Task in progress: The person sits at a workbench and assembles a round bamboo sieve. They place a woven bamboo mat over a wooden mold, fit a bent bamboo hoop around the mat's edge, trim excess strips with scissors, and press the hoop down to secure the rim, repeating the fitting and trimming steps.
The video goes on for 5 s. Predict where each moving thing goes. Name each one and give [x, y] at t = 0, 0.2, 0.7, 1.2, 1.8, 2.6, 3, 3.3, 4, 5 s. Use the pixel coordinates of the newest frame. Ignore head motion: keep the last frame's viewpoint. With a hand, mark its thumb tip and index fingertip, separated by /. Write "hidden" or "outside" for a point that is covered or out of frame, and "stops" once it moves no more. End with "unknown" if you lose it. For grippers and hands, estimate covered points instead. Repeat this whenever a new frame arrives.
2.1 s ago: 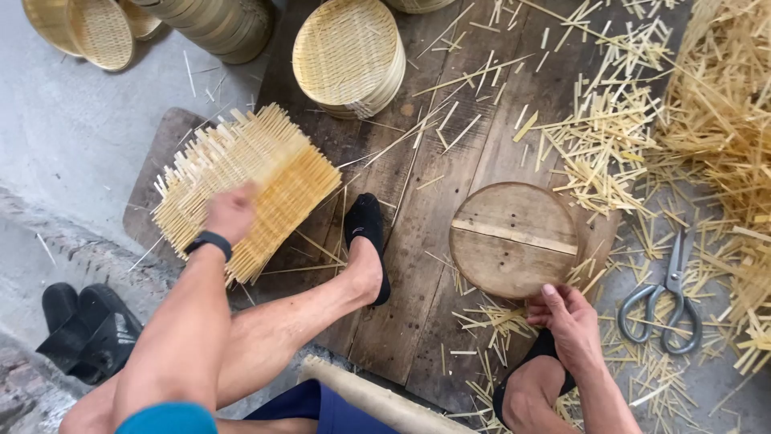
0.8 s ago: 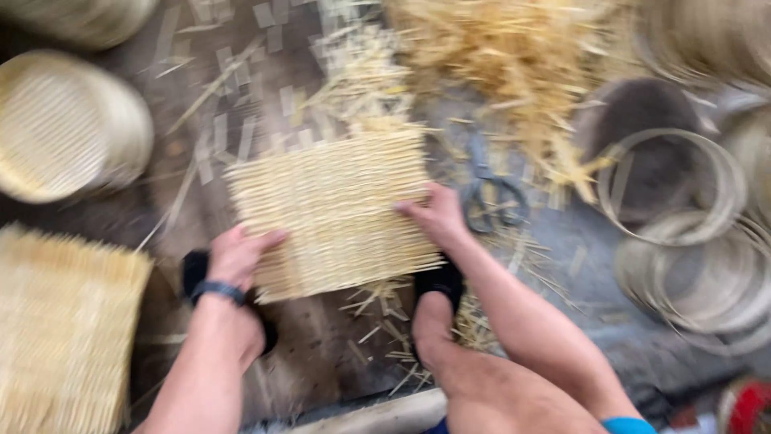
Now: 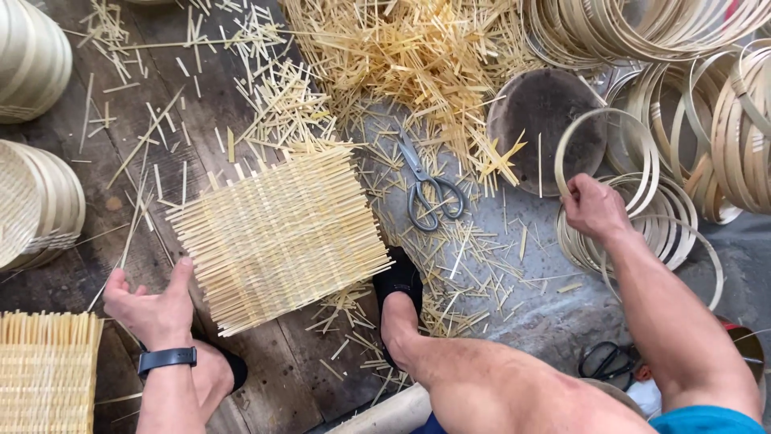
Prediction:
bamboo hoop: [605, 163] [631, 158] [470, 167] [356, 145] [282, 323] [198, 251] [214, 271] [228, 275] [262, 244] [275, 242]
bamboo hoop: [610, 163] [636, 157] [496, 151] [633, 123] [559, 144] stops
left hand: [186, 260]/[118, 273] [185, 256]/[112, 264] [478, 210]/[486, 193] [350, 183]/[358, 169] [321, 219]/[321, 194] [164, 220]/[194, 224] [182, 219]/[194, 241] [201, 215]/[208, 237] [240, 252]/[236, 251] [250, 251]/[243, 248]
right hand: [569, 200]/[570, 197] [569, 186]/[578, 188] [505, 154]/[495, 144] [560, 168]/[565, 155] [359, 195]/[348, 175] [346, 123]/[333, 155] [334, 158]/[330, 192] [343, 165]/[363, 197] [342, 200]/[346, 193] [349, 204]/[352, 197]

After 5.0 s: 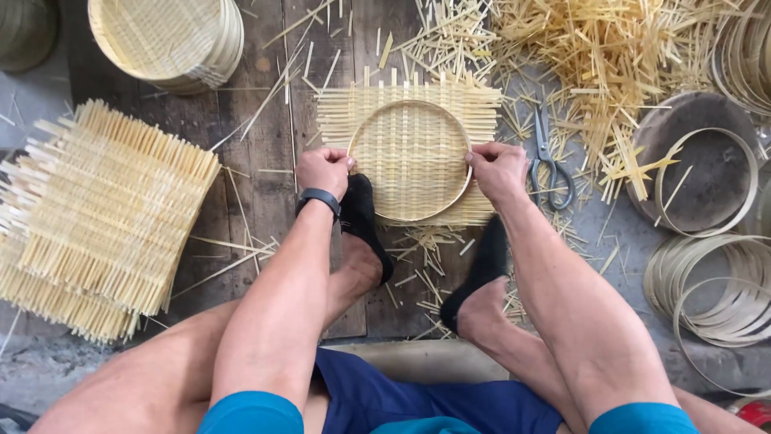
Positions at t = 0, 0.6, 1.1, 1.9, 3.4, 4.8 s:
woven bamboo mat: [408, 154] [416, 141] [410, 157] [454, 97] [443, 163] [431, 162]
bamboo hoop: [410, 160] [417, 160] [412, 170] [443, 114] [429, 168] [422, 174]
gray metal scissors: [545, 160] [545, 160] [545, 160] [545, 160] [494, 166] [482, 163]
left hand: [351, 162]/[346, 156] [416, 110]/[414, 95] [409, 116]/[406, 120] [445, 130]/[448, 102] [442, 189]/[439, 143] [433, 208]/[440, 166]
right hand: [468, 156]/[472, 151] [380, 230]/[378, 172] [421, 133]/[420, 100] [618, 131]/[635, 156] [489, 182]/[520, 166] [499, 174]/[512, 167]

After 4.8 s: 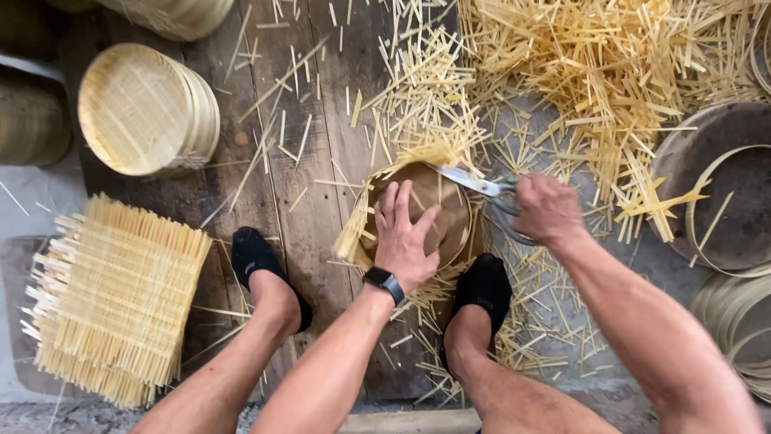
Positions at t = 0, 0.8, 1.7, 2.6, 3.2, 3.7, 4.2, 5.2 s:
round wooden mold: [418, 217] [416, 218] [409, 216] [407, 218] [412, 220] [410, 221] [431, 232] [438, 242]
bamboo hoop: [418, 217] [416, 218] [409, 216] [407, 218] [412, 220] [410, 221] [431, 232] [438, 242]
gray metal scissors: [494, 192] [498, 190] [495, 191] [493, 188] [491, 192] [497, 197] [561, 189] [561, 189]
woven bamboo offcut strip: hidden hidden hidden [506, 179] [493, 180] [495, 186] [551, 216] [571, 212]
left hand: [432, 252]/[436, 208] [429, 236]/[403, 181] [440, 242]/[423, 199] [438, 238]/[422, 207] [437, 239]/[418, 181] [421, 236]/[414, 177] [398, 189]/[366, 182] [386, 228]/[380, 225]
right hand: [516, 202]/[532, 193] [516, 200]/[536, 195] [515, 205]/[531, 195] [510, 208]/[533, 191] [507, 211]/[524, 196] [512, 206]/[533, 202] [528, 243]/[547, 243] [491, 243]/[498, 236]

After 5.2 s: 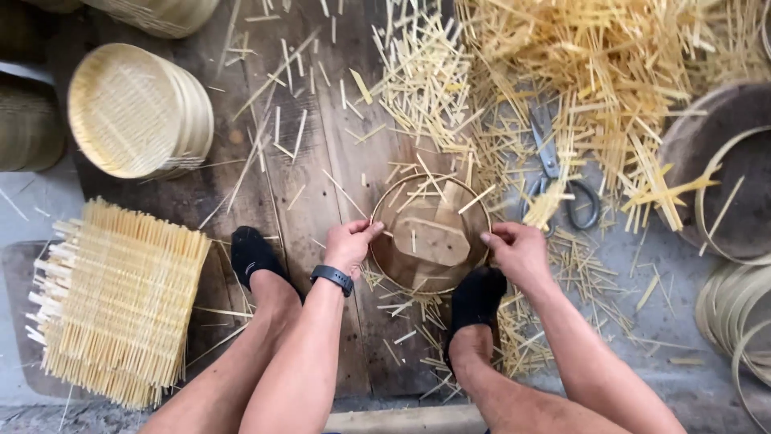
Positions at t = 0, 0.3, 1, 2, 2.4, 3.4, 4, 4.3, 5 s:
woven bamboo mat: hidden hidden hidden [410, 231] [383, 217] [114, 110] stops
round wooden mold: [430, 234] [429, 226] [428, 212] [420, 229] [497, 235] [420, 217] [393, 207] [396, 209] hidden
bamboo hoop: [430, 234] [429, 226] [429, 212] [413, 232] [383, 217] [114, 110] stops
woven bamboo mat: [129, 292] [129, 292] [129, 292] [129, 292] [129, 292] [129, 292] [114, 296] outside [389, 227]
left hand: [378, 222]/[372, 219] [377, 217]/[368, 219] [410, 256]/[409, 244] [374, 202]/[384, 197] [324, 189]/[332, 193] [379, 209]/[360, 201] [203, 301]/[166, 284] [43, 306]/[59, 318] [363, 230]/[325, 193]
right hand: [484, 233]/[491, 226] [486, 216]/[487, 218] [469, 241]/[467, 227] [426, 261]/[448, 215] [519, 264]/[516, 236] [483, 217]/[455, 217] [461, 229]/[451, 236] [470, 226]/[459, 227] [457, 211]/[463, 197]

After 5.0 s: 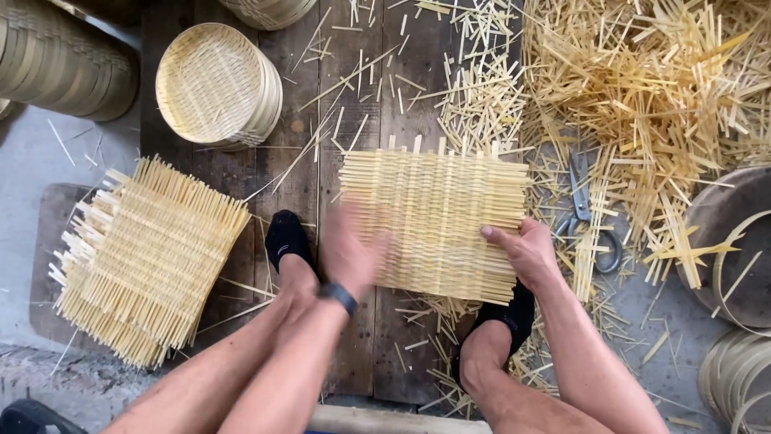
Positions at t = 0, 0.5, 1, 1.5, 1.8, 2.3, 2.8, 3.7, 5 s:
bamboo hoop: [749, 272] [749, 272] outside outside outside [509, 376] [473, 273] [474, 217] [455, 212]
woven bamboo mat: [434, 224] [441, 211] [456, 223] stops
left hand: [393, 232]/[365, 191] [379, 215]/[374, 203] [383, 202]/[332, 169] [547, 221]/[552, 199] [449, 184]/[468, 258] [420, 181]/[423, 241] [382, 166]/[371, 198] [389, 164]/[406, 166] [399, 202]/[394, 197]
right hand: [483, 231]/[487, 220] [502, 223]/[511, 217] outside [617, 249]/[640, 221] [459, 265]/[453, 250] [435, 231]/[451, 217] [550, 174]/[522, 192] [582, 168]/[554, 167] [523, 197]/[529, 187]

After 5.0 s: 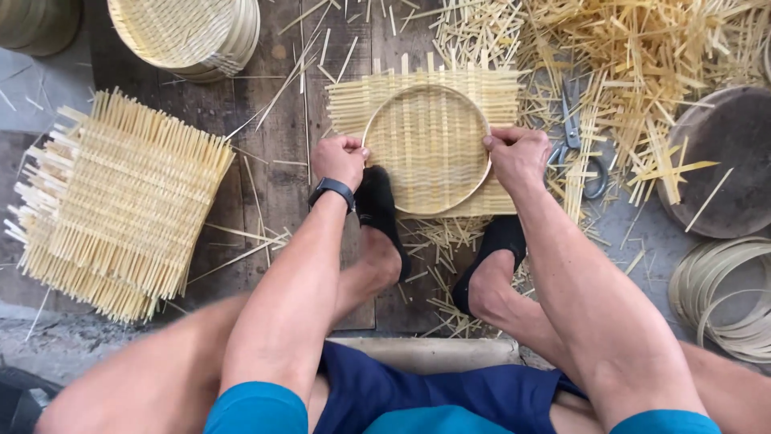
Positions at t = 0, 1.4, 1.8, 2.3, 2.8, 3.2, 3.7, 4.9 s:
bamboo hoop: [426, 149] [427, 131] [423, 142] [425, 142] [430, 133] [418, 133] [439, 138] [440, 140]
gray metal scissors: [573, 142] [573, 142] [573, 142] [573, 142] [573, 142] [573, 142] [554, 146] [511, 136]
woven bamboo mat: [426, 142] [426, 97] [422, 107] [438, 120] [464, 125] [458, 120] [471, 125] [469, 121]
woven bamboo offcut strip: [579, 166] [579, 166] [579, 166] [579, 166] [561, 153] [716, 30] hidden hidden
left hand: [365, 150]/[360, 145] [418, 79]/[417, 72] [411, 85]/[413, 88] [430, 98]/[419, 84] [398, 196]/[417, 172] [444, 153]/[405, 104] [445, 171]/[462, 107] [448, 165]/[444, 104]
right hand: [487, 138]/[493, 129] [395, 202]/[393, 153] [431, 89]/[430, 72] [542, 58]/[536, 62] [542, 188]/[560, 186] [737, 44]/[693, 31] [537, 194]/[547, 186] [507, 158]/[528, 163]

